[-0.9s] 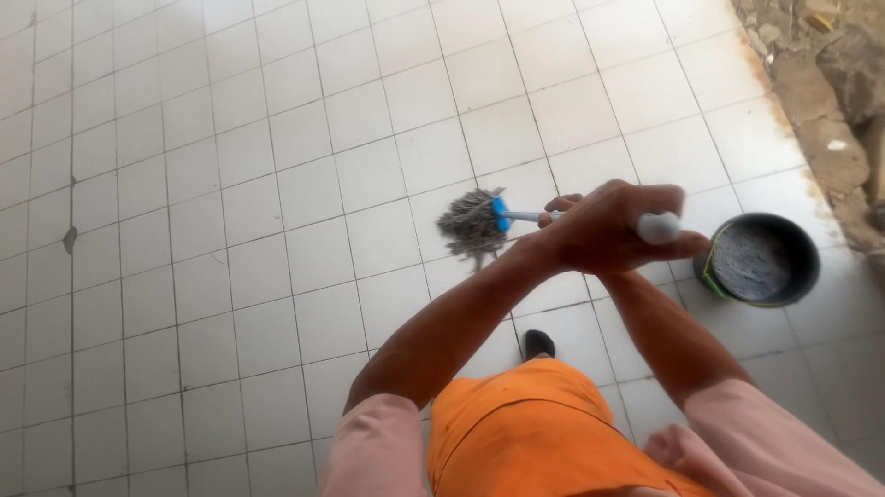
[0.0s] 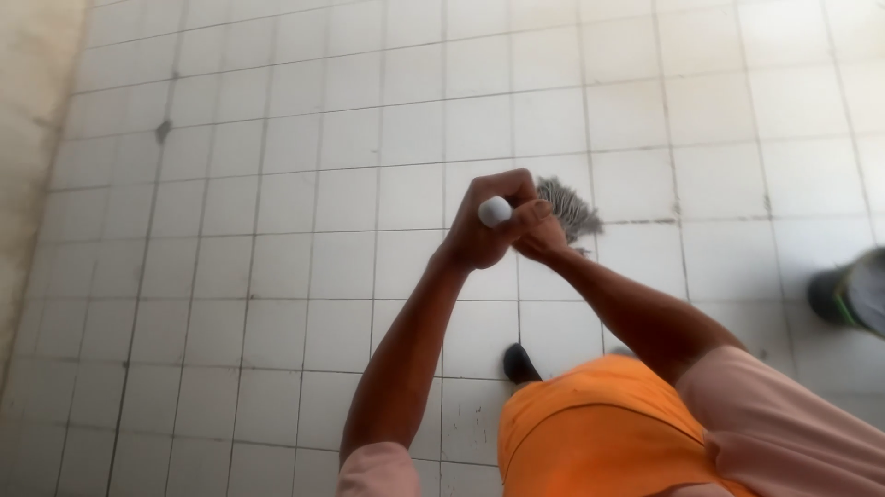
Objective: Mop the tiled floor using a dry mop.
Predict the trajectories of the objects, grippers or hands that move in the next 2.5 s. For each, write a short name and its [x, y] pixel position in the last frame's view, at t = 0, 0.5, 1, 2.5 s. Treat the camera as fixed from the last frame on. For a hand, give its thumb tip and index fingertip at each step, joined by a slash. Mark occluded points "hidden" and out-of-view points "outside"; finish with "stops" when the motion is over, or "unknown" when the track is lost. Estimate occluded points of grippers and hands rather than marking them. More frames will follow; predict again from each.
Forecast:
string mop with white handle and blue collar: [553, 204] [629, 246] [832, 249] [587, 350]
left hand: [547, 205]/[518, 217] [874, 263]/[800, 252] outside [875, 434]/[792, 402]
right hand: [499, 214]/[511, 215] [613, 224]/[613, 211] [783, 268]/[778, 260] [604, 323]/[610, 314]

